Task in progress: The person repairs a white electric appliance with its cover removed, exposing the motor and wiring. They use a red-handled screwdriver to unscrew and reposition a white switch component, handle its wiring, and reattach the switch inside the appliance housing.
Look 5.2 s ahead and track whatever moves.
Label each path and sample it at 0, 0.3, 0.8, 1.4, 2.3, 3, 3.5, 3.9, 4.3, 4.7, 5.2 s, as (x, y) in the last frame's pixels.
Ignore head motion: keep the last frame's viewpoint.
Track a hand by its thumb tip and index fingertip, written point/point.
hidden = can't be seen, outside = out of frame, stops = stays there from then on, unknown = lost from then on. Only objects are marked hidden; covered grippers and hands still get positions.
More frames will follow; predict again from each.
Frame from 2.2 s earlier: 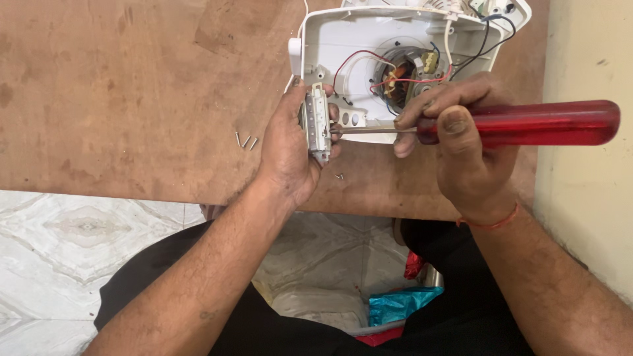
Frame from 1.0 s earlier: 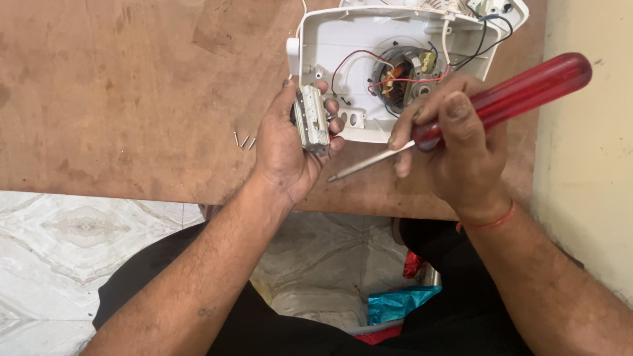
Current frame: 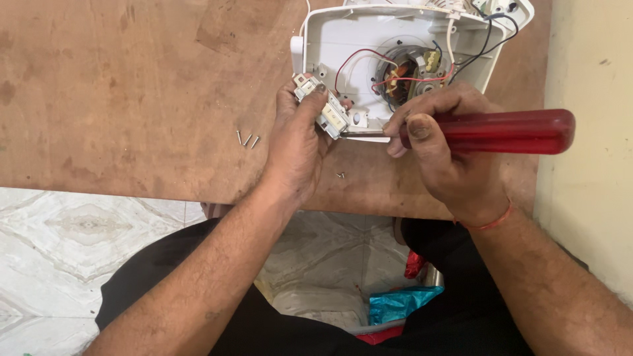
red-handled screwdriver: (475, 133) (475, 127) (488, 111) (499, 121) (494, 121) (494, 122) (495, 121) (492, 121) (505, 111) (502, 114) (495, 116)
white push-button switch: (321, 106) (323, 104) (320, 106) (329, 112) (336, 118) (338, 116) (337, 115) (336, 116) (343, 109) (343, 102) (344, 104)
left hand: (317, 94)/(314, 81) (323, 90)/(315, 72) (308, 83)/(319, 81) (321, 92)/(327, 81) (319, 90)/(342, 82) (335, 99)/(343, 85) (329, 95)/(340, 80) (325, 97)/(339, 80) (334, 96)/(340, 79) (330, 98)/(328, 75) (330, 103)/(330, 80)
right hand: (417, 120)/(418, 126) (419, 113)/(421, 117) (447, 98)/(438, 105) (461, 101)/(450, 104) (454, 99)/(449, 97) (463, 102)/(448, 106) (466, 105)/(450, 107) (463, 103)/(444, 107) (484, 92)/(458, 97) (479, 95)/(459, 94) (471, 95)/(451, 98)

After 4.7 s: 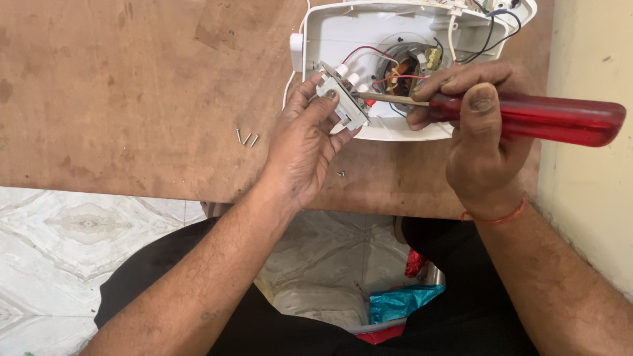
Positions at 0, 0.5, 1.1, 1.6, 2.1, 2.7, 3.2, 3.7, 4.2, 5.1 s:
red-handled screwdriver: (504, 112) (498, 114) (494, 114) (497, 112) (487, 107) (381, 174) (376, 164) (378, 169) (377, 174) (380, 181)
white push-button switch: (343, 100) (344, 102) (344, 104) (339, 100) (327, 91) (331, 94) (337, 93) (335, 81) (357, 75) (365, 119)
left hand: (330, 96)/(328, 73) (330, 101)/(330, 78) (328, 99)/(331, 81) (323, 95)/(327, 76) (303, 84)/(314, 65) (307, 88)/(318, 70) (317, 85)/(323, 68) (329, 83)/(318, 56) (360, 85)/(333, 40) (342, 122)/(363, 94)
right hand: (481, 93)/(460, 92) (473, 92)/(452, 96) (468, 91)/(447, 100) (471, 88)/(448, 99) (451, 86)/(432, 102) (376, 189)/(392, 175) (373, 181)/(389, 174) (379, 181)/(392, 175) (375, 189)/(393, 173) (386, 129)/(381, 114)

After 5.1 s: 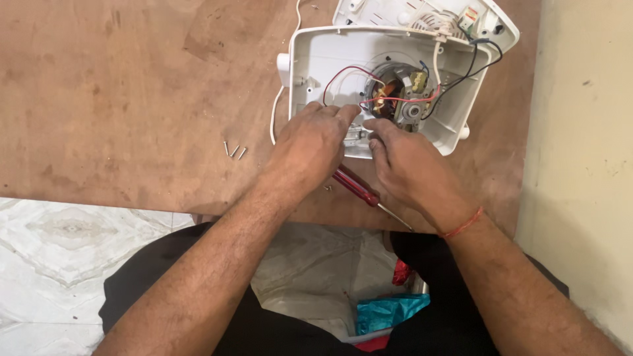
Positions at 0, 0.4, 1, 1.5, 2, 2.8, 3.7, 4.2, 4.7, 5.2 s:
white push-button switch: (354, 133) (352, 136) (350, 137) (347, 134) (345, 133) (348, 133) (357, 120) (344, 126) (337, 123) (337, 127)
left hand: (331, 136)/(352, 108) (336, 133)/(347, 117) (333, 136)/(344, 122) (336, 129)/(340, 119) (329, 129)/(334, 118) (331, 132)/(333, 118) (351, 124)/(336, 121) (309, 130)/(313, 121) (332, 175)/(332, 165) (343, 187)/(345, 157)
right hand: (374, 143)/(369, 128) (360, 157)/(361, 126) (357, 166)/(366, 130) (356, 172)/(366, 141) (352, 179)/(360, 154) (356, 177)/(362, 145) (350, 140)/(356, 108) (350, 147)/(348, 113) (349, 139)/(343, 110) (354, 139)/(343, 113)

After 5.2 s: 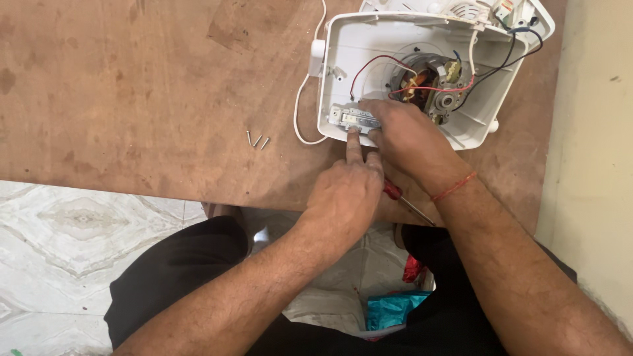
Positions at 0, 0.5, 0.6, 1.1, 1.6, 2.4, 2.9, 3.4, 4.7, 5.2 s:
left hand: (362, 180)/(364, 151) (363, 175)/(360, 153) (363, 175)/(360, 153) (365, 176)/(363, 150) (364, 179)/(359, 157) (381, 186)/(366, 159) (380, 185)/(367, 159) (377, 181)/(365, 153) (331, 93)/(330, 89) (329, 89)/(329, 89)
right hand: (373, 132)/(362, 106) (368, 132)/(359, 107) (370, 132)/(363, 110) (374, 136)/(372, 114) (367, 133)/(360, 105) (370, 131)/(362, 108) (367, 132)/(361, 111) (393, 110)/(382, 92) (374, 127)/(373, 97) (360, 132)/(359, 97)

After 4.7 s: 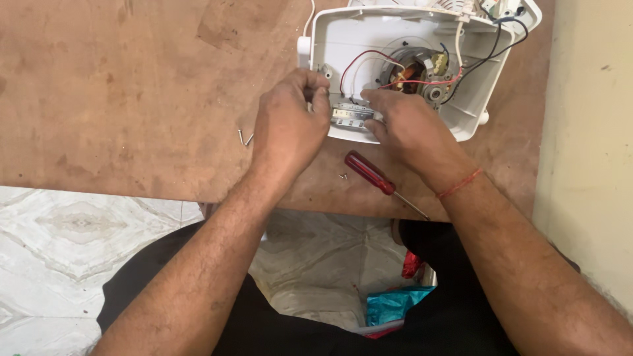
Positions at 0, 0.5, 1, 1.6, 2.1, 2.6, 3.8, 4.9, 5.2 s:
left hand: (322, 90)/(321, 86) (320, 85)/(320, 86) (316, 83)/(313, 83) (315, 99)/(320, 95) (363, 136)/(368, 116) (353, 154)/(353, 123) (357, 158)/(351, 124) (301, 90)/(300, 97) (306, 96)/(305, 102)
right hand: (367, 123)/(365, 93) (353, 128)/(351, 94) (356, 132)/(354, 105) (358, 135)/(358, 101) (396, 119)/(388, 97) (380, 165)/(382, 140) (375, 169)/(382, 144) (356, 177)/(347, 172) (353, 173)/(345, 168)

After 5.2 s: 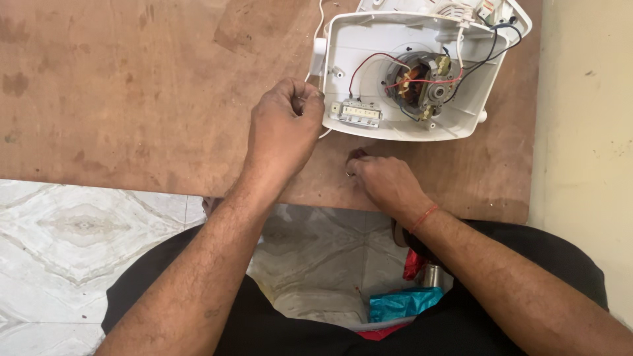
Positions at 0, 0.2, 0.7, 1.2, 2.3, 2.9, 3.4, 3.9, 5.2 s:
small metal screw: (352, 174) (352, 174) (353, 170) hidden (378, 109) (373, 103) (389, 95) hidden hidden
left hand: (316, 96)/(314, 103) (324, 104)/(318, 109) (325, 111)/(319, 117) (331, 111)/(326, 117) (374, 104)/(372, 114) (369, 105)/(371, 113) (368, 102)/(369, 98) (366, 143)/(367, 128) (367, 145)/(369, 127)
right hand: (357, 172)/(350, 169) (355, 170)/(352, 170) (353, 173)/(346, 165) (343, 165)/(343, 162) (383, 113)/(389, 104) (381, 105)/(374, 101) (393, 96)/(389, 101) (383, 112)/(386, 113) (388, 113)/(385, 113)

